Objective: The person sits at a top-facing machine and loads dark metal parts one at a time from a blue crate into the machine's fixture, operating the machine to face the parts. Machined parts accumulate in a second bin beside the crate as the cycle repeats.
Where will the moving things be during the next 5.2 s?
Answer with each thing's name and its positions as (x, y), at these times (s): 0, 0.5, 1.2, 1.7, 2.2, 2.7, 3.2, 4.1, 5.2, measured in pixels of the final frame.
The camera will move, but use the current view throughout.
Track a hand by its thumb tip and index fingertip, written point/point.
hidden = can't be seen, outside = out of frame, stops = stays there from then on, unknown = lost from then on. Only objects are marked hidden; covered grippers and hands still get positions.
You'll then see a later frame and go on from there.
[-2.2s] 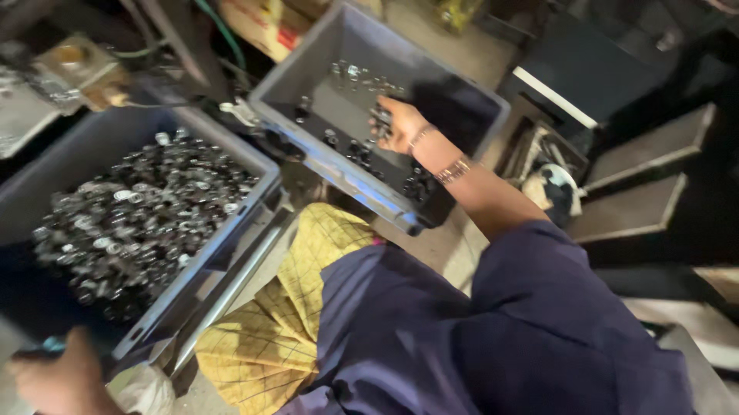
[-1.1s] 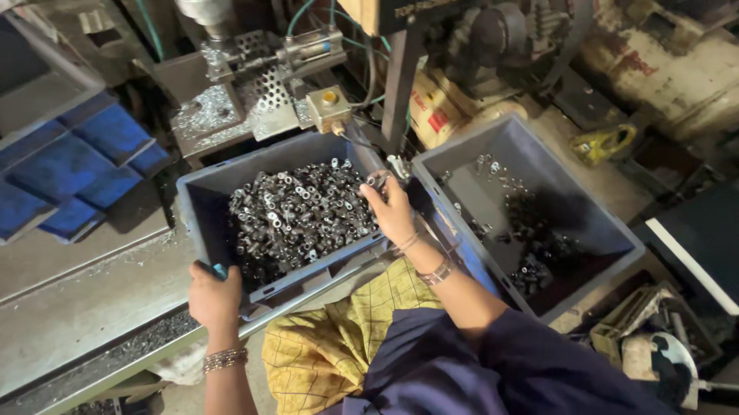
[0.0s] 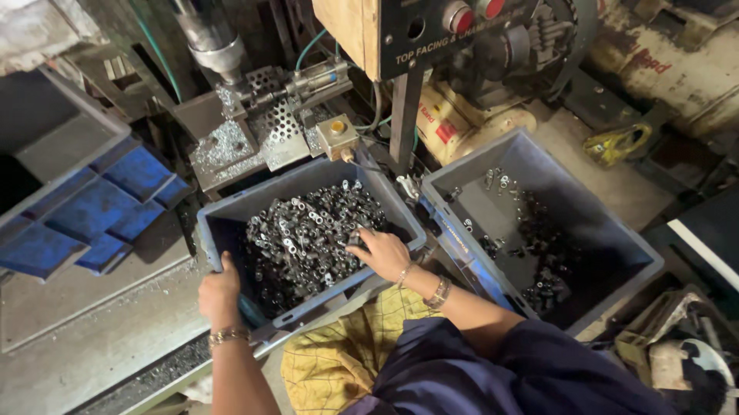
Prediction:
handful of dark metal parts: (354, 240) (315, 174) (279, 101) (286, 129) (271, 101) hidden hidden (362, 237) (361, 243)
right hand: (349, 249)/(360, 238) (311, 147)/(306, 153) (258, 78)/(264, 103) (269, 130)/(269, 127) (249, 77)/(259, 83) (323, 125)/(322, 102) (345, 132)/(336, 110) (358, 247)/(355, 231) (356, 251)/(359, 239)

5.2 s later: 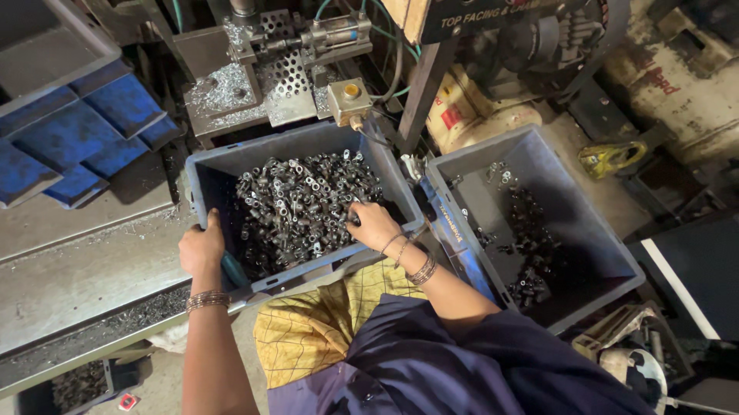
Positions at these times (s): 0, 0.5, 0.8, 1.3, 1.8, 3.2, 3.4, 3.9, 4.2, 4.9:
handful of dark metal parts: (353, 217) (356, 215) (353, 217) (354, 219) (353, 220) (341, 181) (312, 144) (279, 89) (269, 77) hidden
right hand: (348, 224)/(352, 213) (350, 217)/(354, 208) (346, 220)/(352, 212) (347, 223)/(352, 215) (347, 224)/(352, 216) (341, 162)/(333, 171) (302, 115)/(302, 121) (265, 42)/(268, 60) (260, 35)/(262, 50) (266, 25)/(273, 44)

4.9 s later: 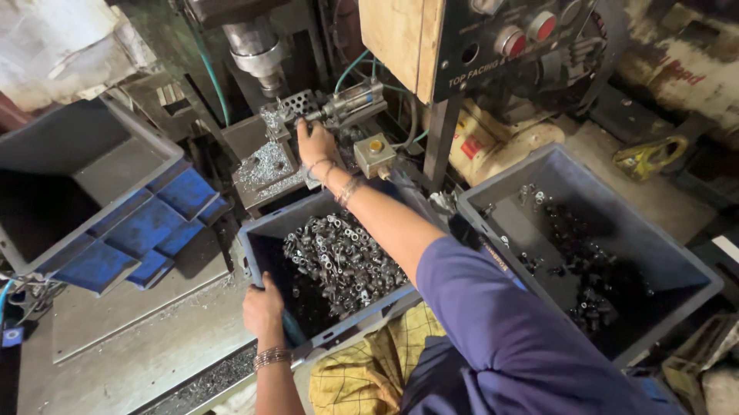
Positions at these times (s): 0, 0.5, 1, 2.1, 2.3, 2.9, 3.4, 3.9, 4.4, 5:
handful of dark metal parts: hidden hidden hidden hidden hidden hidden (552, 241) (558, 254) (563, 259) (570, 251)
left hand: (267, 272)/(261, 289) (266, 274)/(260, 290) (265, 275)/(259, 291) (264, 275)/(257, 293) (262, 275)/(254, 293) (247, 278)/(237, 295) (243, 273)/(235, 290) (243, 267)/(235, 284) (244, 270)/(235, 291) (254, 277)/(243, 299)
right hand: (295, 105)/(302, 119) (307, 147)/(304, 130) (288, 102)/(296, 112) (381, 170)/(373, 152) (379, 169)/(371, 150) (506, 228)/(503, 210) (550, 264)/(540, 242) (554, 276)/(550, 261) (561, 275)/(554, 262) (569, 243)/(563, 233)

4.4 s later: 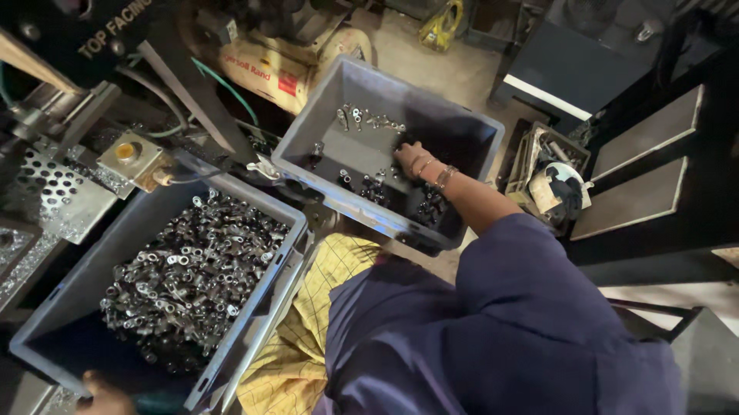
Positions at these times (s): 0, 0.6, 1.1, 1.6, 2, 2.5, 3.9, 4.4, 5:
handful of dark metal parts: (402, 153) (400, 146) (334, 161) (226, 230) (235, 231) (234, 236) (202, 238) (38, 198) (85, 182)
left hand: (76, 360)/(84, 386) (97, 357)/(104, 385) (109, 351)/(117, 373) (108, 356)/(118, 374) (106, 360)/(114, 379) (106, 362)/(116, 381) (113, 357)/(120, 376) (112, 353)/(121, 371) (118, 342)/(131, 360)
right hand: (406, 168)/(397, 159) (396, 140)/(389, 133) (327, 153)/(327, 151) (220, 243)/(217, 234) (228, 231)/(220, 236) (232, 250)/(225, 237) (175, 229)/(183, 231) outside (65, 181)/(86, 196)

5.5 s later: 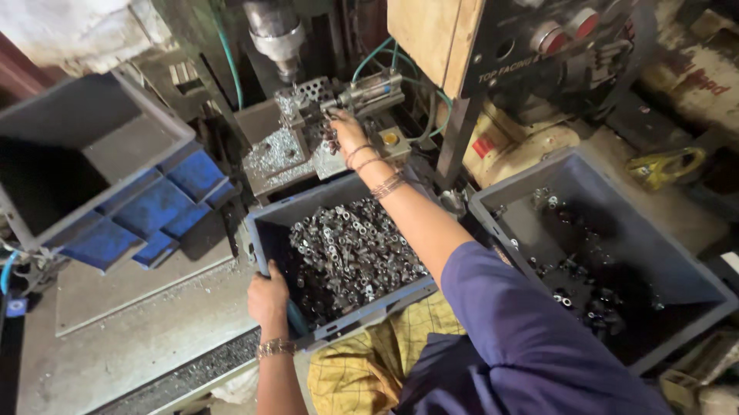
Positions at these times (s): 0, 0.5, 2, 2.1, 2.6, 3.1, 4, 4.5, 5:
handful of dark metal parts: (330, 136) (319, 129) hidden hidden (383, 230) (385, 244) (383, 249) (382, 255) (384, 258)
right hand: (324, 114)/(319, 99) (316, 99)/(313, 96) (397, 158)/(387, 131) (395, 158)/(385, 131) (374, 242)/(369, 227) (385, 255)/(372, 240) (371, 265)/(373, 252) (375, 271)/(375, 257) (377, 271)/(377, 259)

